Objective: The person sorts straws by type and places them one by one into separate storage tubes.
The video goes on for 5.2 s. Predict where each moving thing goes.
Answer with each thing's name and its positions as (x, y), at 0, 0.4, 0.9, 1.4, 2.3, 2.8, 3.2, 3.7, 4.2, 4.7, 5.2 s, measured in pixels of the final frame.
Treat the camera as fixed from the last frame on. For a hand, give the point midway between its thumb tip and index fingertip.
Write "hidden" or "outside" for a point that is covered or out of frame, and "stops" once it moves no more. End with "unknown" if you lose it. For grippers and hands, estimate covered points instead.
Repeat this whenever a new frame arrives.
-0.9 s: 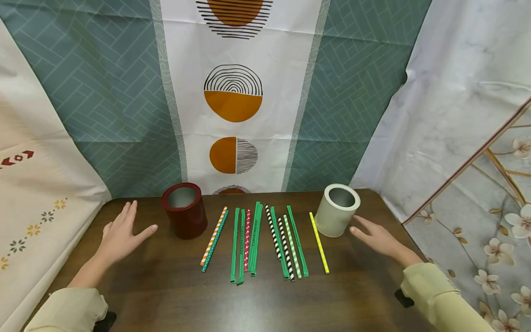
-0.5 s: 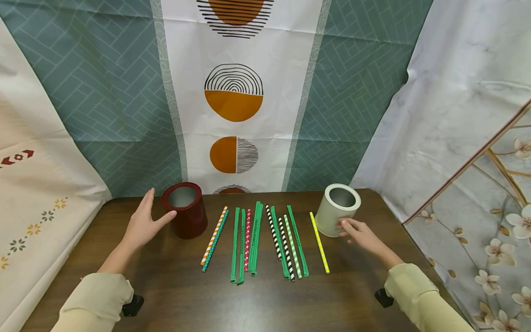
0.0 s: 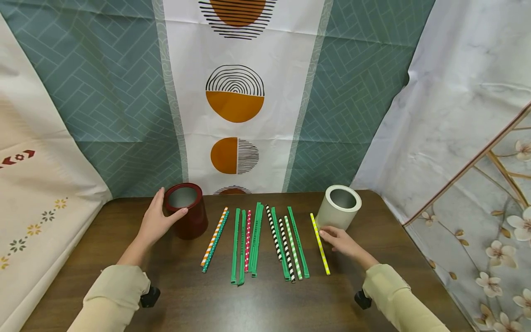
yellow straw: (320, 243) (317, 243) (307, 244) (306, 243) (304, 238) (288, 221) (268, 202) (241, 177) (220, 170) (205, 181) (198, 190)
right hand: (318, 231) (312, 231) (303, 227) (297, 226) (294, 219) (283, 200) (269, 183) (247, 160) (227, 157) (210, 171) (200, 182)

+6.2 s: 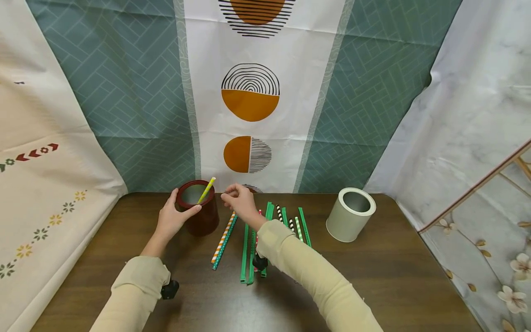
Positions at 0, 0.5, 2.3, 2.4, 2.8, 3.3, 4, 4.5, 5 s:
green and white striped straw: (300, 231) (300, 231) (300, 231) (300, 231) (312, 250) (315, 250) (314, 248) (310, 244) (303, 236)
right hand: (221, 195) (251, 195) (296, 216) (295, 217) (292, 223) (293, 225) (294, 223) (293, 217) (286, 206)

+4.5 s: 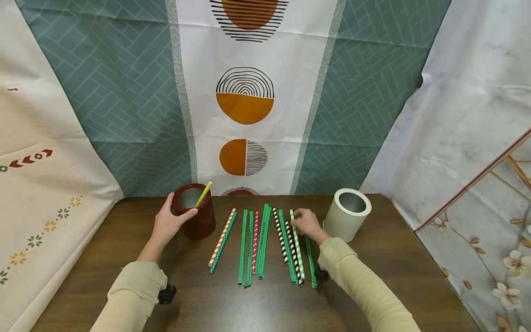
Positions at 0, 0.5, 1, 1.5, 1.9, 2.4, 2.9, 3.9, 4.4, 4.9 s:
green and white striped straw: (297, 244) (290, 235) (282, 221) (270, 199) (257, 184) (239, 171) (225, 177) (210, 189) (205, 193) (204, 194)
right hand: (290, 219) (282, 208) (276, 194) (272, 176) (263, 163) (249, 155) (236, 162) (214, 181) (205, 188) (203, 196)

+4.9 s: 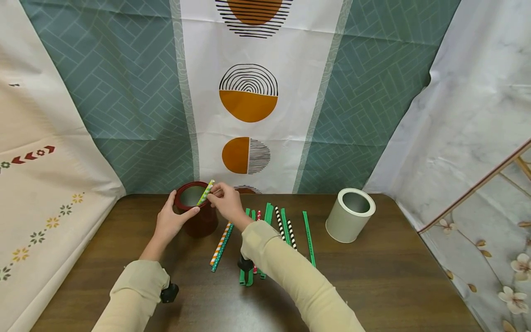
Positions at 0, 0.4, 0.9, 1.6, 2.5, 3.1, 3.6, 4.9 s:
black and white striped straw: (292, 235) (292, 235) (292, 235) (292, 235) (297, 253) (299, 253) (299, 252) (284, 229)
right hand: (205, 195) (219, 197) (246, 204) (280, 210) (288, 224) (288, 229) (289, 229) (280, 202)

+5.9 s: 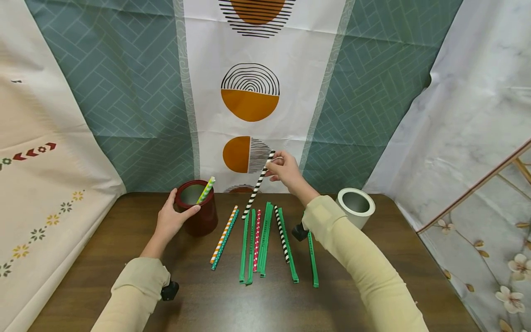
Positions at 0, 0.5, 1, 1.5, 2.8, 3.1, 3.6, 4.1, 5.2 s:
black and white striped straw: (258, 184) (243, 170) (226, 172) (215, 182) (207, 192) stops
right hand: (266, 162) (256, 154) (239, 159) (223, 169) (206, 190) (213, 192) (238, 193) (258, 200) (273, 208)

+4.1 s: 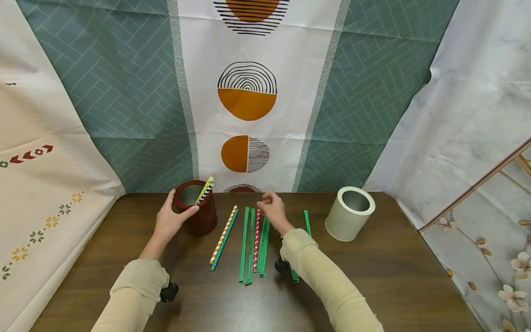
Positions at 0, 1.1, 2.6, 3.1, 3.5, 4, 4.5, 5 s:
black and white striped straw: hidden (281, 237) (275, 247) (275, 246) (272, 234) (260, 220) (242, 196) (228, 176)
right hand: (256, 200) (273, 208) (266, 225) (266, 221) (267, 208) (264, 196) (256, 177) (249, 162)

